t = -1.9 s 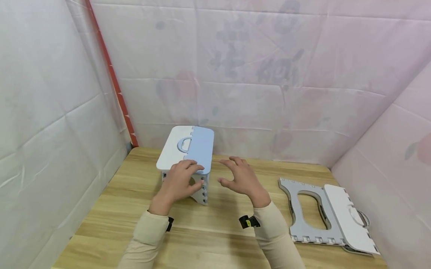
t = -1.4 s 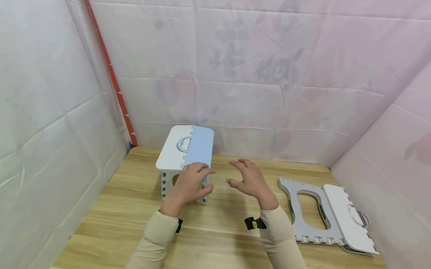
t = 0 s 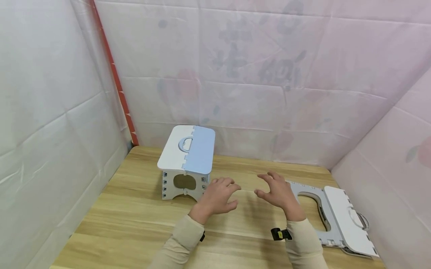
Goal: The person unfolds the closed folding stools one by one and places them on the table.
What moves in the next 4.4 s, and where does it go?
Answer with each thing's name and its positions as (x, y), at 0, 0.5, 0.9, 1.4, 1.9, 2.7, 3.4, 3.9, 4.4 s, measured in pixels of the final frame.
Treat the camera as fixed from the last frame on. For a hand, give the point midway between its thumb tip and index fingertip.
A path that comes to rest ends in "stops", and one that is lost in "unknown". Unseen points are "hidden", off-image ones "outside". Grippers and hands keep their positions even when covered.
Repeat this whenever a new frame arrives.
left hand: (246, 196) (254, 203) (261, 206) (268, 211) (276, 216) (283, 222) (287, 227) (288, 232) (289, 232)
right hand: (265, 185) (278, 192) (288, 198) (303, 203) (318, 204) (339, 211) (360, 223) (373, 239) (372, 242)

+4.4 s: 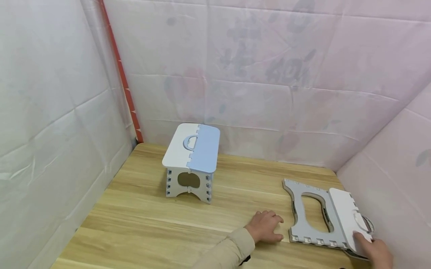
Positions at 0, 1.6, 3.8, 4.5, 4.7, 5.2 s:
grey and white folding stool: (329, 217) (321, 213) (315, 195) (313, 191) (313, 190) (311, 187)
left hand: (292, 233) (288, 229) (279, 223) (277, 221) stops
right hand: (377, 246) (370, 238) (368, 211) (367, 203) (366, 201) (363, 196)

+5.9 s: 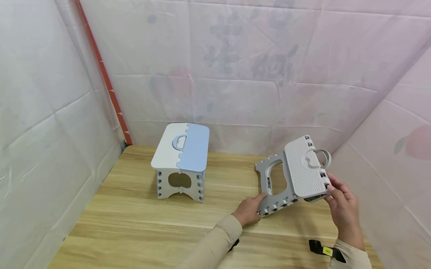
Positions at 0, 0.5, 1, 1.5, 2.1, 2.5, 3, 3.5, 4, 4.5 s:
grey and white folding stool: (294, 176) (292, 174) (288, 171) (283, 169) (276, 167) (274, 167) stops
left hand: (272, 209) (274, 207) (273, 206) (272, 206) (270, 204) (270, 204) (271, 203) (273, 197) stops
right hand: (338, 182) (334, 179) (322, 180) (313, 176) (298, 175) (295, 175) stops

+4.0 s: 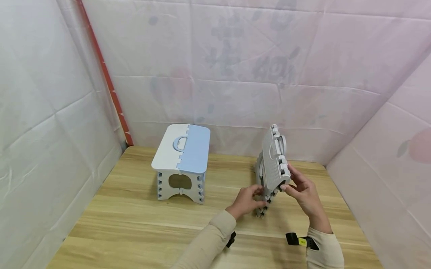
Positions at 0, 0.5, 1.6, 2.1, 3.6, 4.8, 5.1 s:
left hand: (275, 199) (274, 199) (274, 200) (274, 200) (267, 196) (260, 192) (258, 190)
right hand: (294, 177) (293, 178) (279, 195) (280, 195) (289, 196) (292, 194) (293, 193)

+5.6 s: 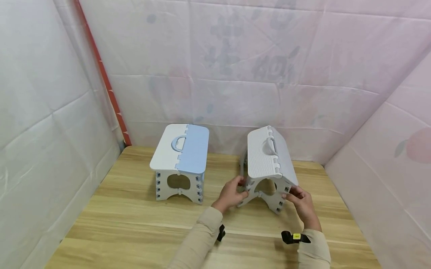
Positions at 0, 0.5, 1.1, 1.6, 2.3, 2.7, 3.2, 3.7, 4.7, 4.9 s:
left hand: (255, 189) (254, 189) (253, 189) (254, 187) (257, 177) (263, 176) (273, 179) stops
right hand: (293, 193) (293, 193) (293, 192) (296, 192) (304, 182) (301, 178) (292, 175) (289, 174) (288, 176) (286, 177)

